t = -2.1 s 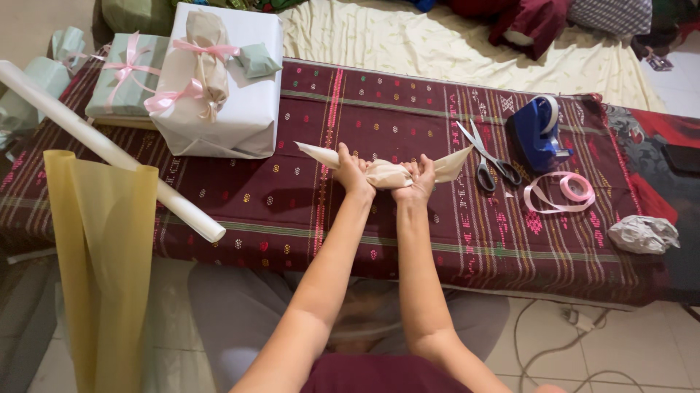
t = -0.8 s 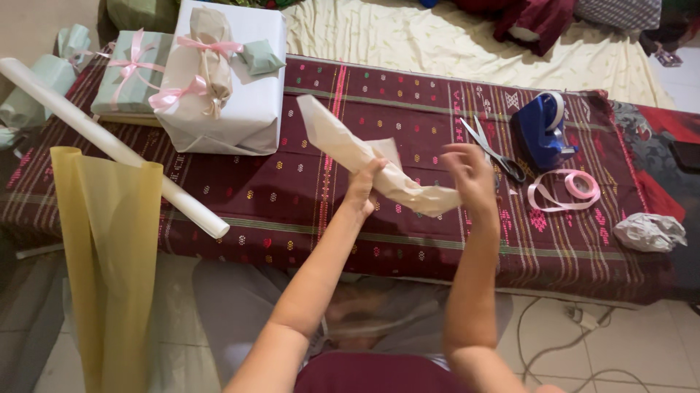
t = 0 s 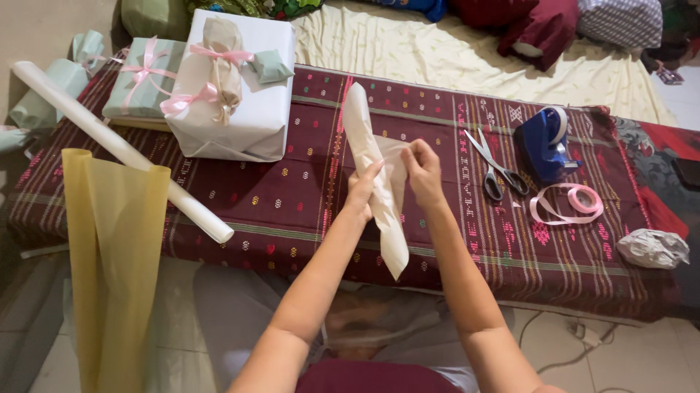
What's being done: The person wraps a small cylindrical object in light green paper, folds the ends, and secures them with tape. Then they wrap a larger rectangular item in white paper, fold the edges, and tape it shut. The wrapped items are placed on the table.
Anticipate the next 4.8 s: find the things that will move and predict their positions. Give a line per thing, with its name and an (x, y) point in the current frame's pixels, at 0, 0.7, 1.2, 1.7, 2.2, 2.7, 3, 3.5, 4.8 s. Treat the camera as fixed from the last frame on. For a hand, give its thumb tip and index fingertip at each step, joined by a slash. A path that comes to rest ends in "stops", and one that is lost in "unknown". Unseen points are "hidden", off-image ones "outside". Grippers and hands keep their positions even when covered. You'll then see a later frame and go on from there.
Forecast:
cylindrical gift wrapped in cream paper: (377, 181) (381, 179) (382, 182) (377, 166) (390, 178) (392, 180) (394, 178) (395, 177) (387, 175)
left hand: (383, 163)/(381, 163) (383, 162)/(369, 156) (369, 162)/(387, 161) (370, 153)/(378, 148) (377, 168)/(358, 139) (387, 174)/(388, 170) (385, 173)/(389, 169) (391, 181)/(389, 170) (391, 193)/(383, 145)
right hand: (403, 151)/(404, 159) (397, 160)/(403, 165) (391, 155)/(393, 162) (375, 180)/(382, 162) (398, 192)/(396, 169) (465, 149)/(467, 149) (569, 137)/(577, 142) (566, 137)/(571, 145) (570, 166)/(581, 159)

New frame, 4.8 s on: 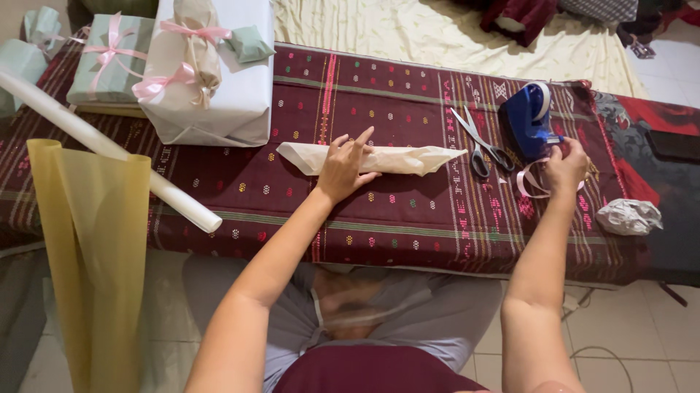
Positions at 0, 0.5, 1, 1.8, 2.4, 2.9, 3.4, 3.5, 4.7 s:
left hand: (378, 177)/(369, 129) (378, 180)/(370, 131) (378, 183)/(370, 131) (379, 175)/(378, 136) (377, 180)/(373, 132) (373, 179)/(369, 130) (373, 178)/(372, 132) (370, 179)/(375, 138) (343, 159)/(347, 147)
right hand: (553, 145)/(563, 138) (554, 151)/(566, 140) (448, 137)/(460, 127) (381, 150)/(388, 152) (375, 154)/(387, 162) (374, 162)/(391, 172) (375, 173)/(392, 178) (375, 175)/(392, 178) (397, 164)/(395, 152)

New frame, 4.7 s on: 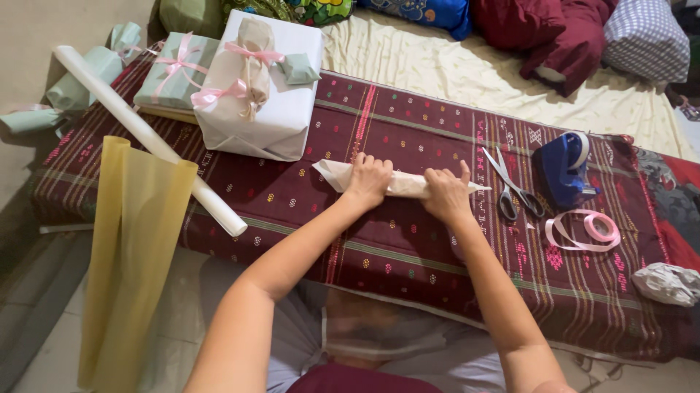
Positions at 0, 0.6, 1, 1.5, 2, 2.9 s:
pink ribbon roll: (599, 227) (599, 227) (599, 227) (599, 227) (597, 225) (546, 110)
left hand: (377, 182)/(382, 172) (381, 173)/(382, 169) (378, 182)/(379, 174) (379, 191)/(380, 165) (367, 207)/(361, 161) (367, 207)/(362, 168)
right hand: (429, 192)/(428, 181) (428, 184)/(424, 169) (429, 198)/(431, 175) (585, 166)/(594, 172) (600, 215)/(610, 204) (531, 120)/(558, 95)

